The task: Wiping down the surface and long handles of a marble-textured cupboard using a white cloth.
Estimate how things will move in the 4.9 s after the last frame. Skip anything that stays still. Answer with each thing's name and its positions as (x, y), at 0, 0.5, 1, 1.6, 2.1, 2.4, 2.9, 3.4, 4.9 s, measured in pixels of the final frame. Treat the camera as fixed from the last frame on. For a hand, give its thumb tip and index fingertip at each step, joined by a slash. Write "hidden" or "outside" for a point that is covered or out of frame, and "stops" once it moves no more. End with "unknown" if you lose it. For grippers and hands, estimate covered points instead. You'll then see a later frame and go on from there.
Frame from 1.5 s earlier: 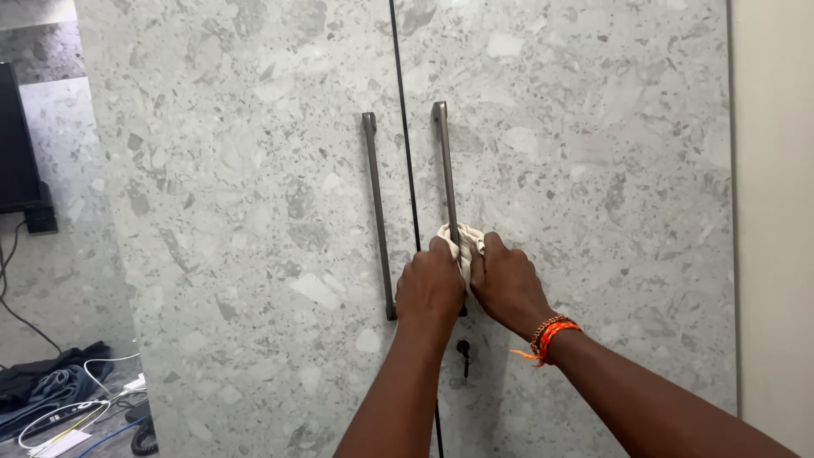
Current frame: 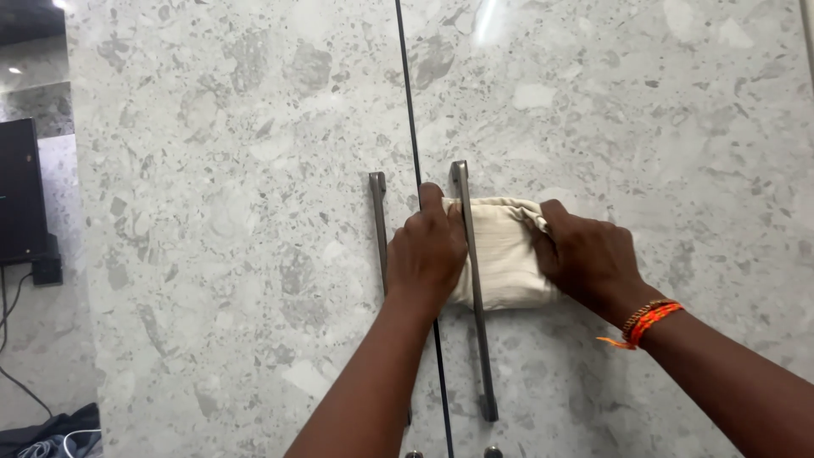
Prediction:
white folded cloth: (502, 253) (576, 239) (589, 228) (577, 196) (621, 196) (622, 203) (719, 209) (721, 221) (775, 228)
left hand: (459, 212)/(439, 209) (526, 248)/(512, 203) (534, 242)/(519, 203) (472, 214)/(472, 221) (488, 205)/(492, 237) (489, 211)/(487, 241) stops
right hand: (536, 231)/(549, 220) (609, 209)/(623, 196) (534, 239)/(543, 204) (510, 219)/(532, 158) (550, 223)/(573, 161) (558, 228)/(582, 168) (643, 217)/(691, 170) (659, 245)/(691, 185) (696, 227)/(752, 178)

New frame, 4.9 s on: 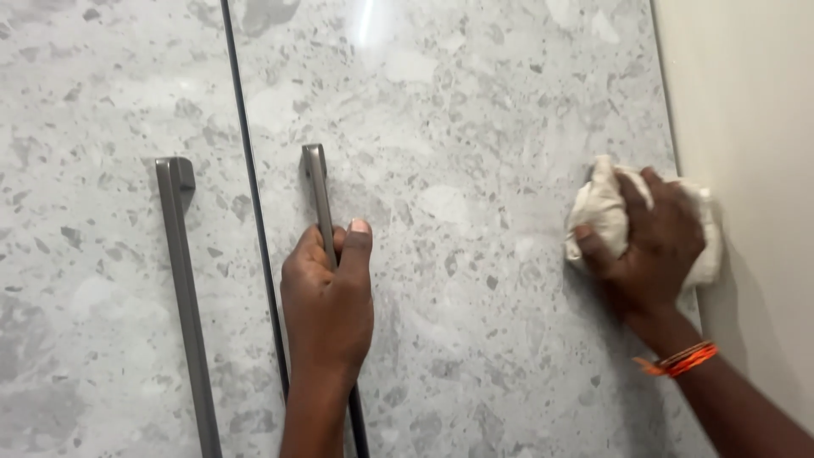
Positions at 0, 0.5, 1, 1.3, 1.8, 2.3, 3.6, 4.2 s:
white folded cloth: (642, 225) (529, 258) (631, 240) (475, 259) (660, 238) (479, 271) (560, 255) (452, 281)
left hand: (359, 221)/(358, 259) (361, 228)/(360, 261) (357, 222)/(367, 261) (358, 220)/(365, 260) (369, 218)/(368, 258) (367, 219)/(370, 252) (385, 218)/(384, 255) (556, 304)/(524, 224)
right hand: (577, 227)/(619, 176) (458, 298)/(486, 221) (566, 238)/(611, 191) (390, 292)/(423, 216) (594, 242)/(633, 187) (403, 315)/(426, 233) (484, 290)/(512, 220) (429, 297)/(444, 239)

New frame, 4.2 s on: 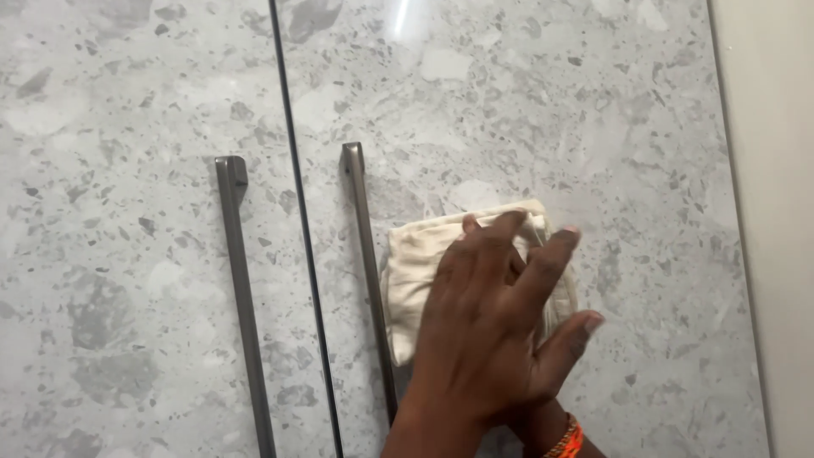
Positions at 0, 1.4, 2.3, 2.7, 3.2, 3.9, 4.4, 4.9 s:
white folded cloth: (473, 280) (467, 269) (471, 289) (462, 223) (470, 263) (464, 234) (473, 258) (492, 298)
left hand: (580, 307)/(548, 224) (554, 302)/(516, 208) (534, 309)/(512, 232) (531, 243)/(506, 161) (527, 257)/(516, 192) (517, 247)/(496, 166) (524, 270)/(508, 189) (536, 309)/(519, 228)
right hand: (451, 294)/(467, 237) (644, 315)/(679, 235) (662, 284)/(689, 236) (671, 286)/(696, 233) (670, 287)/(693, 238) (670, 288)/(698, 256) (666, 292)/(699, 265) (675, 290)/(701, 249)

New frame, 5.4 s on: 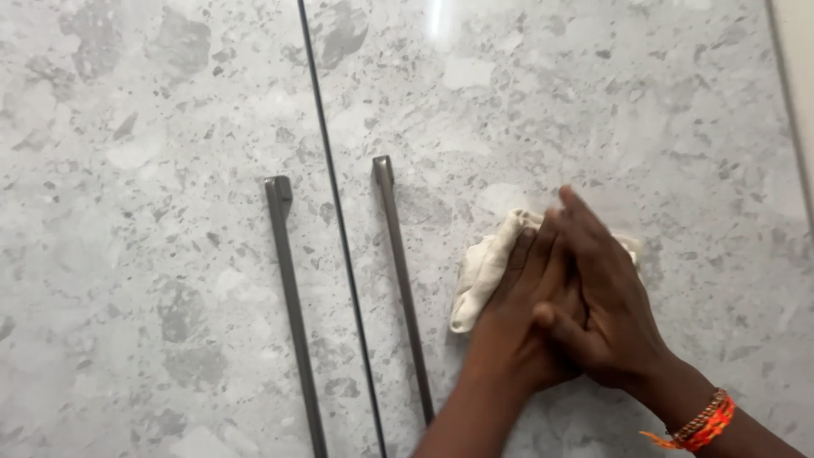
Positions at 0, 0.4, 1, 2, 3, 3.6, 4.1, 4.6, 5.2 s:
white folded cloth: (541, 274) (539, 288) (527, 330) (509, 286) (502, 335) (481, 316) (514, 298) (504, 336) (485, 321)
left hand: (596, 293)/(574, 218) (504, 353)/(509, 279) (404, 335)/(324, 278) (422, 336)/(318, 309) (410, 338)/(299, 315) (408, 344)/(301, 311) (407, 344)/(295, 317) (404, 343)/(290, 311) (410, 343)/(296, 313)
right hand: (542, 307)/(559, 209) (514, 336)/(522, 242) (464, 382)/(471, 302) (453, 338)/(451, 257) (441, 369)/(430, 294) (424, 349)/(415, 277) (472, 342)/(458, 256) (457, 383)/(439, 295) (428, 371)/(423, 286)

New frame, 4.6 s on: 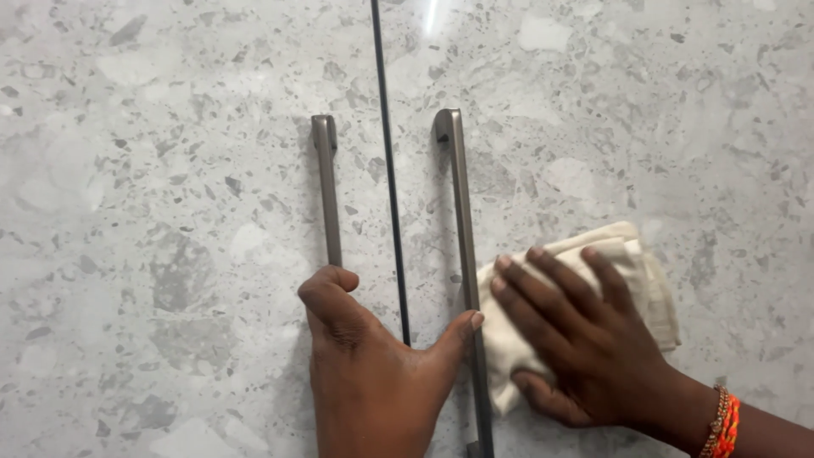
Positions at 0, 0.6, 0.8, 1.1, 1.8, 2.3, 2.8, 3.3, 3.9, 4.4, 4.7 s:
white folded cloth: (575, 312) (553, 297) (550, 327) (563, 248) (568, 247) (563, 319) (547, 346) (531, 313) (525, 261) (541, 342) (526, 251)
left hand: (471, 315)/(349, 275) (469, 317)/(346, 280) (470, 317)/(349, 284) (470, 326)/(354, 279) (468, 323)/(344, 272) (470, 313)/(319, 254) (471, 317)/(321, 261) stops
right hand: (517, 360)/(506, 269) (485, 348)/(488, 259) (504, 387)/(485, 304) (504, 276)/(519, 215) (509, 273)/(515, 214) (502, 360)/(502, 295) (498, 384)/(496, 309) (497, 353)/(484, 276) (485, 280)/(483, 210) (497, 377)/(491, 303) (484, 272)/(488, 199)

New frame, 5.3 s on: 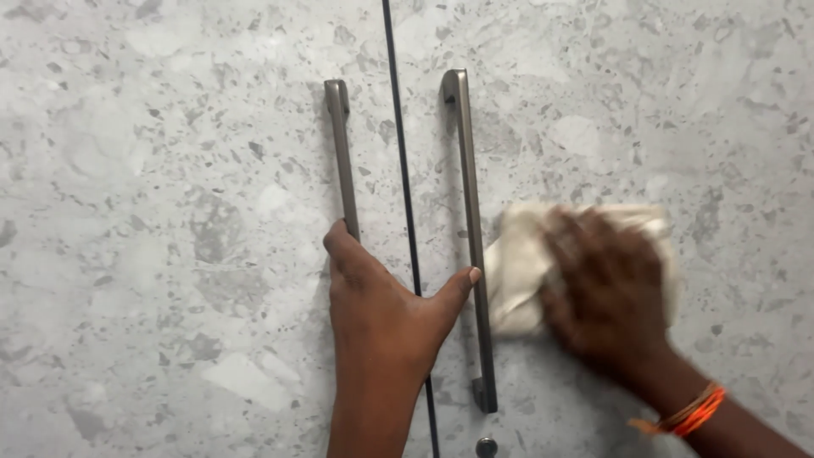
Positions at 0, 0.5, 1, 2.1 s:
white folded cloth: (579, 270) (551, 265) (769, 196) (770, 214)
left hand: (470, 271)/(335, 219) (466, 266)/(329, 217) (469, 267)/(329, 216) (468, 268)/(322, 232)
right hand: (546, 288)/(548, 229) (500, 285)/(535, 223) (748, 201)/outside (693, 210)/(786, 179)

